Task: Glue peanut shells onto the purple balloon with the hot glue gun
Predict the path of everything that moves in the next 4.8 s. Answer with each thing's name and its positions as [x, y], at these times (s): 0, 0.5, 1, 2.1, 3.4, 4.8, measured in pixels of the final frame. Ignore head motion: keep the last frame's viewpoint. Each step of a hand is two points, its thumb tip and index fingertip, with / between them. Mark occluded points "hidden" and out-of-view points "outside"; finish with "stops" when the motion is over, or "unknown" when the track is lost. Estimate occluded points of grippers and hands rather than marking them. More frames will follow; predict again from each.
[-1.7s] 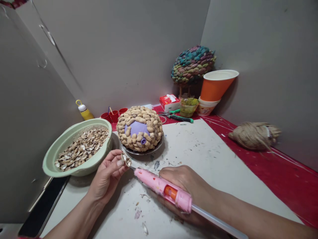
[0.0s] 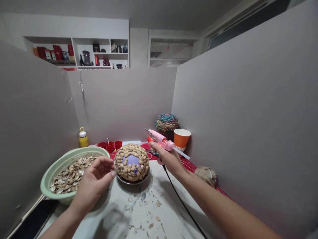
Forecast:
pink hot glue gun: [160, 139] [155, 140] [151, 140] hidden [149, 144] [144, 151]
peanut shell half: [114, 169] [126, 160] [135, 155] [137, 156] hidden hidden
left hand: [117, 171]/[114, 165] [130, 165]/[139, 159] [131, 166]/[141, 161] [132, 163]/[138, 159] [129, 175]/[133, 163] [128, 155]/[127, 146]

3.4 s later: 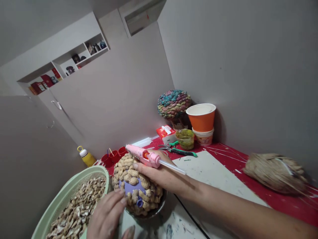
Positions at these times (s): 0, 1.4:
pink hot glue gun: [144, 156] [140, 169]
left hand: [126, 219]/[126, 198] [121, 181]/[118, 165]
right hand: [137, 165]/[140, 169] [132, 183]/[125, 163]

